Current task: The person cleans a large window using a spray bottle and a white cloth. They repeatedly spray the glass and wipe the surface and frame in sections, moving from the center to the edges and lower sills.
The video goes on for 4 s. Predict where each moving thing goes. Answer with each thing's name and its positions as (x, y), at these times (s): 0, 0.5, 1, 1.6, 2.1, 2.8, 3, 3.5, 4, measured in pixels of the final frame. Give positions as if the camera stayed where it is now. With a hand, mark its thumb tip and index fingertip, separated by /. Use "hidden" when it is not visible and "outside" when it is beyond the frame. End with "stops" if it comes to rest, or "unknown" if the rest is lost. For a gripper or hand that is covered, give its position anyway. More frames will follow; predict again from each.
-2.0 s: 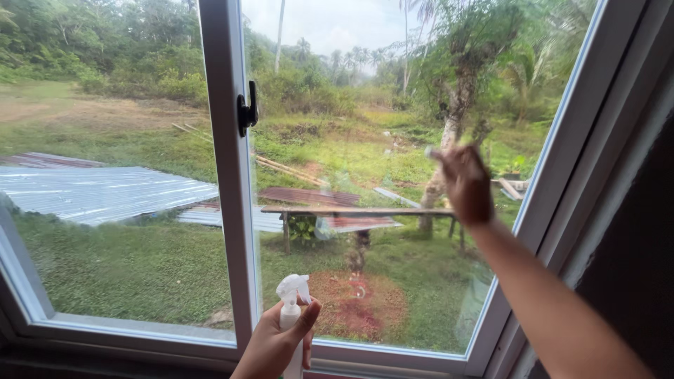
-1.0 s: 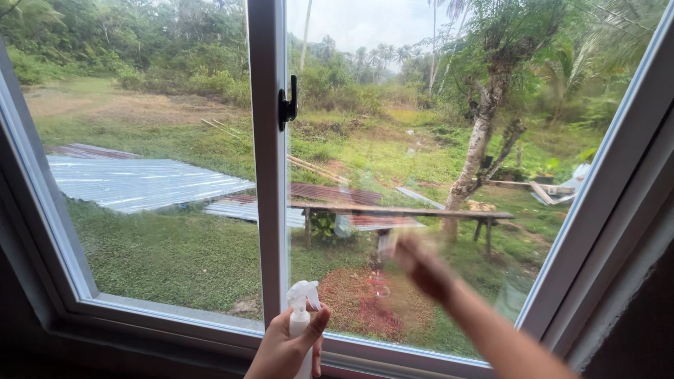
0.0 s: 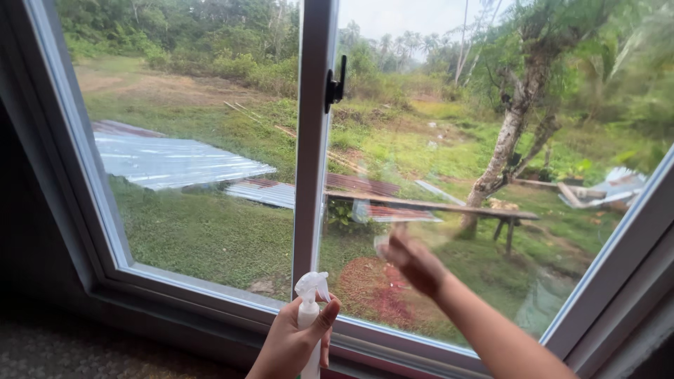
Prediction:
white spray bottle: (310, 347) (299, 352) (282, 359) (280, 362) outside outside outside outside outside
small white cloth: (382, 247) (385, 186) (367, 255) (347, 182) (326, 289) (375, 324) (420, 334) (512, 372) (452, 342)
left hand: (335, 303)/(339, 311) (323, 306)/(327, 312) (306, 313)/(309, 319) (302, 321)/(305, 326) (288, 340)/(290, 345) (330, 364)/(332, 363) (355, 371)/(355, 373) outside outside
right hand: (391, 248)/(388, 235) (402, 188)/(403, 200) (384, 243)/(375, 259) (352, 187)/(344, 181) (334, 306)/(322, 290) (385, 336)/(374, 323) (430, 349)/(417, 335) outside/(509, 369) (456, 346)/(461, 346)

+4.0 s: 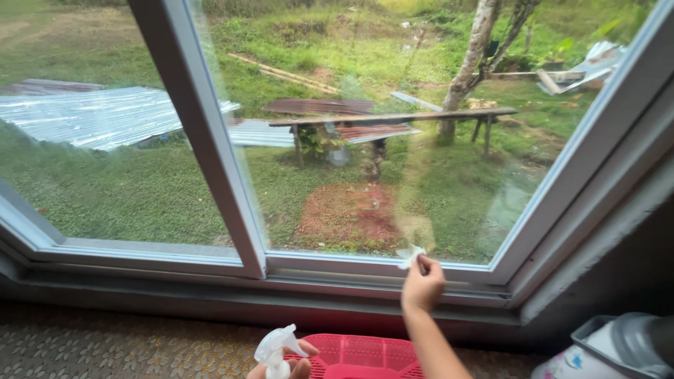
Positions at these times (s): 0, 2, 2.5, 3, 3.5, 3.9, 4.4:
white spray bottle: (278, 368) hidden (216, 370) (252, 358) (234, 376) outside outside
small white cloth: (414, 257) (312, 231) (301, 226) (450, 226) (457, 229) (361, 221) (293, 212)
right hand: (419, 260)/(423, 259) (312, 239)/(313, 238) (304, 236)/(302, 230) (453, 231)/(455, 232) (462, 230)/(462, 235) (362, 225)/(364, 230) (295, 221)/(295, 218)

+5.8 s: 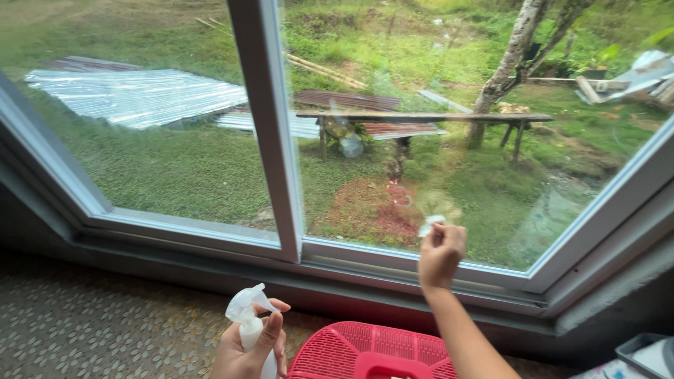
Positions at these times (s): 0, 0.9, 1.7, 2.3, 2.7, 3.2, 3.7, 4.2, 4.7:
white spray bottle: (258, 353) (290, 343) (312, 329) (282, 347) outside outside outside hidden hidden
small white cloth: (432, 224) (484, 226) (441, 213) (352, 206) (394, 322) outside outside outside hidden
left hand: (278, 315)/(286, 310) (308, 297)/(315, 296) (327, 269)/(331, 272) (294, 284)/(301, 286) (315, 348)/(320, 344) outside outside outside unknown
right hand: (432, 229)/(436, 229) (484, 234)/(489, 232) (439, 216)/(442, 212) (354, 217)/(354, 210) (406, 324)/(402, 310) outside outside outside unknown

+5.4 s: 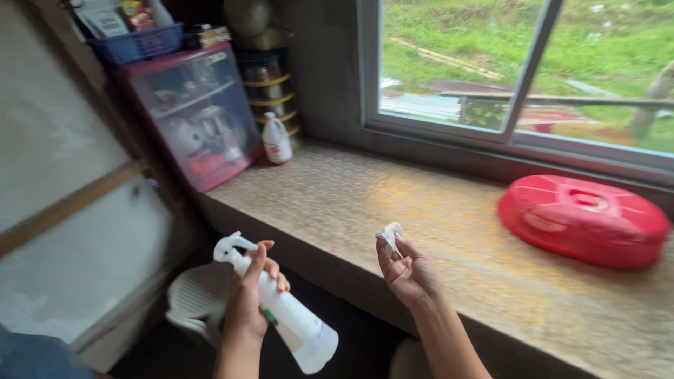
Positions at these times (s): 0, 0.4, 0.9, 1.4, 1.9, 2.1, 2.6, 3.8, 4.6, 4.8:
white spray bottle: (282, 305) (231, 279) (283, 199) (348, 142) (384, 124) (391, 123) (377, 115) (352, 133) (363, 123) (359, 127)
small white cloth: (391, 236) (358, 225) (384, 176) (424, 146) (462, 179) (464, 186) (471, 110) (392, 78) (491, 92) (507, 98)
left hand: (261, 245)/(272, 244) (223, 228)/(234, 231) (285, 163)/(290, 168) (360, 120)/(361, 125) (402, 107)/(401, 110) (410, 103)/(407, 109) (394, 100)/(394, 101) (367, 130)/(365, 129) (377, 118)/(377, 119) (374, 125)/(372, 124)
right hand: (401, 236)/(390, 233) (365, 225)/(359, 223) (390, 177)/(387, 175) (429, 147)/(424, 147) (466, 179)/(465, 180) (468, 183)/(468, 184) (471, 109)/(475, 110) (391, 83)/(391, 78) (491, 92)/(492, 94) (507, 97)/(509, 99)

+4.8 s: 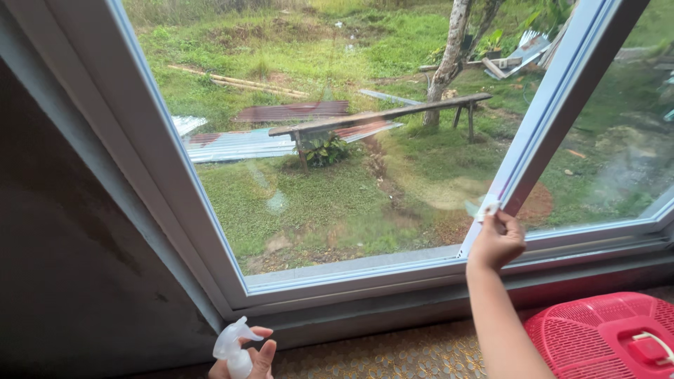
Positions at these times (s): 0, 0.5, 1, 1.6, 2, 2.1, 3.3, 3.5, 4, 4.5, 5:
white spray bottle: (240, 365) (221, 370) outside (255, 373) (275, 364) (274, 365) outside outside (274, 367) outside outside
small white cloth: (488, 210) (385, 199) (237, 227) (417, 218) (490, 230) (490, 230) (284, 266) (341, 250) (463, 251) (438, 260) (301, 283)
left hand: (274, 341)/(265, 333) (255, 347)/(247, 340) (229, 359)/(229, 355) (287, 356)/(279, 349) (307, 341)/(298, 337) (307, 341)/(298, 337) (232, 378)/(214, 370) (253, 373)/(237, 363) (301, 341)/(295, 334) (289, 352)/(283, 348) outside/(242, 377)
right hand: (489, 209)/(493, 211) (390, 200)/(388, 210) (239, 237)/(237, 233) (417, 223)/(422, 225) (487, 229)/(491, 233) (487, 231)/(490, 234) (286, 272)/(283, 264) (344, 260)/(346, 254) (461, 256)/(465, 253) (437, 264)/(437, 268) (299, 284)/(302, 287)

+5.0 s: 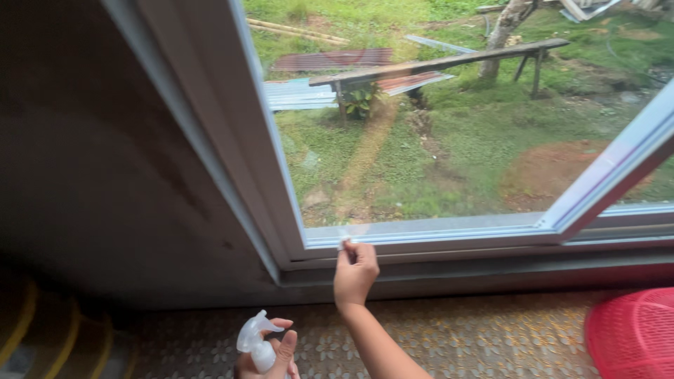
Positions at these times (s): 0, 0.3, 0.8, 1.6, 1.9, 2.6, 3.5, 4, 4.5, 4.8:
white spray bottle: (264, 363) (253, 368) outside outside outside outside outside outside outside outside
small white cloth: (345, 242) (312, 245) (324, 296) outside outside outside outside outside outside outside
left hand: (294, 334)/(286, 327) (282, 340)/(274, 335) (296, 361)/(288, 347) outside outside outside outside outside outside outside
right hand: (343, 243)/(346, 247) (312, 247)/(314, 249) (333, 301)/(329, 289) outside outside outside outside outside outside outside

